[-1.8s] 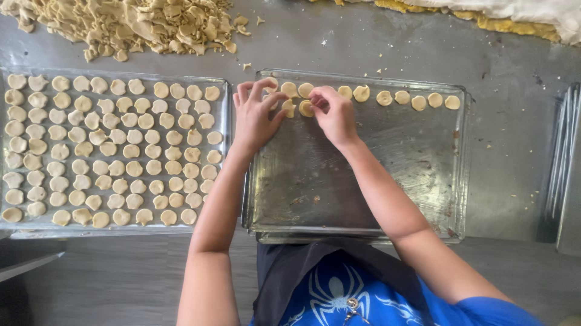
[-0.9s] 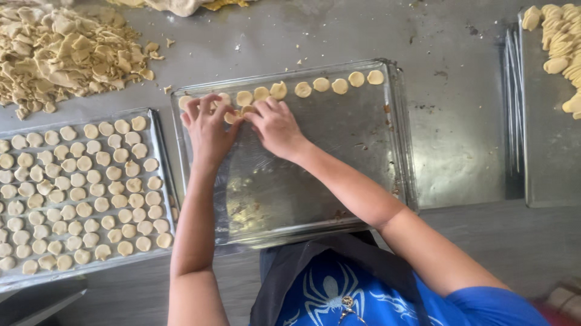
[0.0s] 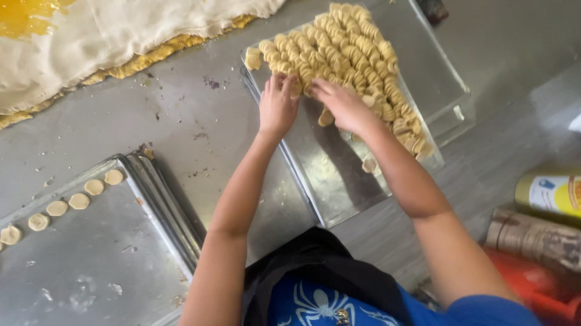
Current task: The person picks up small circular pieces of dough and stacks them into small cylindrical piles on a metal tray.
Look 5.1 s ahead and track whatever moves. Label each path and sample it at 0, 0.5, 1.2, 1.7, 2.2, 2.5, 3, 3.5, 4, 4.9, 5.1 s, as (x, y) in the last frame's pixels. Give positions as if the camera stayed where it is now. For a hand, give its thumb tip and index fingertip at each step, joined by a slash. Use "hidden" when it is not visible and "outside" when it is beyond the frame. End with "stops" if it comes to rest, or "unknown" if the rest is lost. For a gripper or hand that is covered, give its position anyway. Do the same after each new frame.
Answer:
stack of dough rounds: (321, 92) (335, 91) (219, 142) (113, 185) (156, 155) (173, 148) (214, 127) (195, 144) (96, 214) (127, 187) (135, 177)
small dough round: (296, 88) (291, 84) (169, 173) (92, 198) hidden hidden hidden hidden hidden hidden hidden
left hand: (297, 99)/(294, 77) (296, 93)/(289, 82) (174, 177)/(166, 167) (94, 201)/(85, 192) (95, 195)/(83, 194) (144, 170)/(140, 166) (175, 148)/(166, 141) (165, 167)/(146, 151) (66, 229)/(57, 218) (105, 211)/(94, 202) (113, 208)/(99, 200)
right hand: (338, 111)/(310, 88) (334, 108)/(327, 86) (213, 151)/(203, 140) (114, 191)/(103, 182) (145, 165)/(144, 154) (164, 153)/(163, 144) (203, 134)/(202, 126) (180, 154)/(184, 149) (92, 224)/(79, 206) (128, 192)/(111, 184) (133, 185)/(121, 175)

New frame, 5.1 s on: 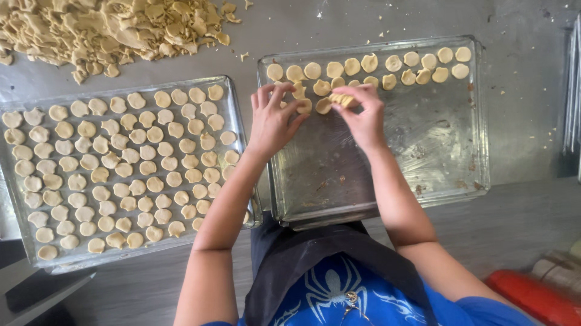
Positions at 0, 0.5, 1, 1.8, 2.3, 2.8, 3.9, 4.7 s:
stack of dough rounds: (343, 100) (372, 104) (394, 97) (405, 91) (418, 92) (409, 94) hidden hidden
left hand: (307, 119)/(303, 106) (336, 120)/(336, 103) (354, 116)/(353, 100) (381, 104)/(383, 92) (374, 103)/(377, 94) (387, 99)/(392, 89) (402, 96)/(406, 77) (521, 156)/(535, 139)
right hand: (332, 107)/(336, 92) (358, 106)/(363, 96) (379, 99)/(388, 88) (396, 95)/(403, 81) (411, 97)/(413, 84) (407, 96)/(412, 86) (468, 103)/(477, 100) outside

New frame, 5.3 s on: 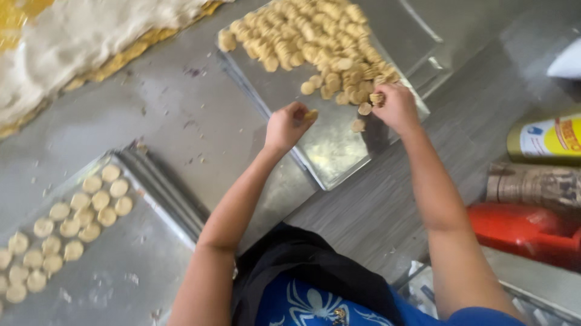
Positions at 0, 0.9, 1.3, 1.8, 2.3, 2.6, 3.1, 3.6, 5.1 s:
stack of dough rounds: (378, 98) (74, 240) (8, 259) (47, 236) (91, 218) (83, 217) (124, 198) (165, 176) hidden
small dough round: (310, 115) outside outside outside outside stops
left hand: (313, 120)/(306, 112) (8, 291)/outside outside outside (39, 248)/(32, 248) (43, 245)/(32, 244) (64, 240)/(53, 238) (114, 221)/(93, 210) (234, 154)/(231, 147)
right hand: (377, 106)/(378, 94) (70, 247)/(60, 233) (11, 265)/outside (45, 243)/(31, 237) (89, 225)/(78, 217) (85, 220)/(72, 214) (118, 203)/(115, 198) (160, 181)/(151, 173) (277, 91)/(269, 63)

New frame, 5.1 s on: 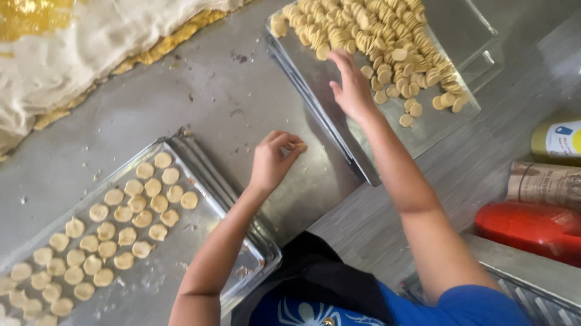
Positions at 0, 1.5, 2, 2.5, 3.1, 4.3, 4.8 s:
stack of dough rounds: (339, 42) (151, 238) (184, 216) (191, 210) (199, 200) (259, 166) (248, 174)
small dough round: (300, 147) (60, 308) (62, 312) stops
left hand: (303, 148)/(299, 141) (118, 270)/(110, 266) (117, 268)/(96, 266) (159, 227)/(152, 220) (134, 255)/(125, 253) (235, 193)/(221, 185) (229, 196)/(217, 187)
right hand: (332, 84)/(327, 57) (140, 255)/(132, 249) (175, 231)/(168, 223) (186, 220)/(175, 207) (195, 209)/(184, 201) (253, 171)/(249, 165) (246, 174)/(242, 171)

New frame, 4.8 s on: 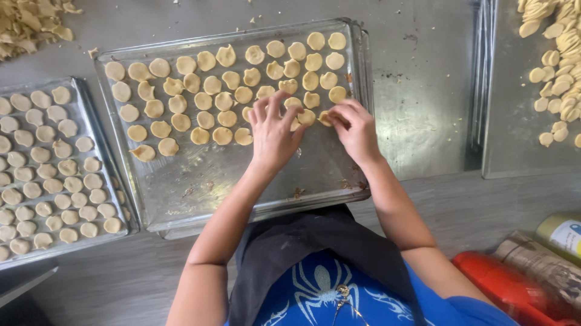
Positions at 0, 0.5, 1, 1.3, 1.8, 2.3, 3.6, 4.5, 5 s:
stack of dough rounds: (330, 117) (348, 113) (278, 122) hidden hidden hidden hidden hidden hidden
stack of dough rounds: hidden hidden hidden hidden hidden hidden (514, 183) (574, 177) (390, 174)
small dough round: hidden hidden hidden (146, 166) (133, 160) (79, 153) stops
small dough round: hidden hidden hidden (214, 152) (180, 155) hidden hidden hidden hidden
left hand: (304, 128)/(302, 113) (311, 129)/(310, 117) (263, 135)/(259, 127) (175, 156)/(166, 150) (175, 155)/(161, 145) (204, 159)/(197, 149) (468, 212)/(474, 207) (482, 260)/(485, 255) (379, 190)/(372, 179)
right hand: (329, 116)/(330, 110) (346, 112)/(347, 109) (277, 134)/(276, 111) (224, 153)/(210, 137) (199, 152)/(196, 139) (240, 162)/(243, 150) (504, 193)/(528, 170) (566, 183)/(575, 161) (391, 181)/(377, 168)

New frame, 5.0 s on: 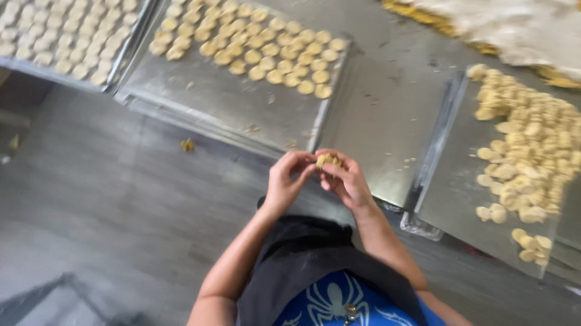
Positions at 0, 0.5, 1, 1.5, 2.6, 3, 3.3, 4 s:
stack of dough rounds: (329, 161) (245, 101) (210, 75) (232, 84) (231, 99) (230, 99) (232, 108) (225, 89)
left hand: (315, 166)/(313, 156) (229, 109)/(227, 103) (190, 68)/(188, 62) (195, 79)/(194, 64) (198, 77)/(204, 73) (204, 79)/(207, 75) (200, 76)/(205, 72) (214, 86)/(221, 78)
right hand: (328, 166)/(320, 155) (236, 107)/(239, 98) (207, 79)/(209, 66) (223, 89)/(229, 79) (225, 100)/(228, 95) (227, 101)/(228, 92) (233, 114)/(232, 102) (223, 96)/(224, 88)

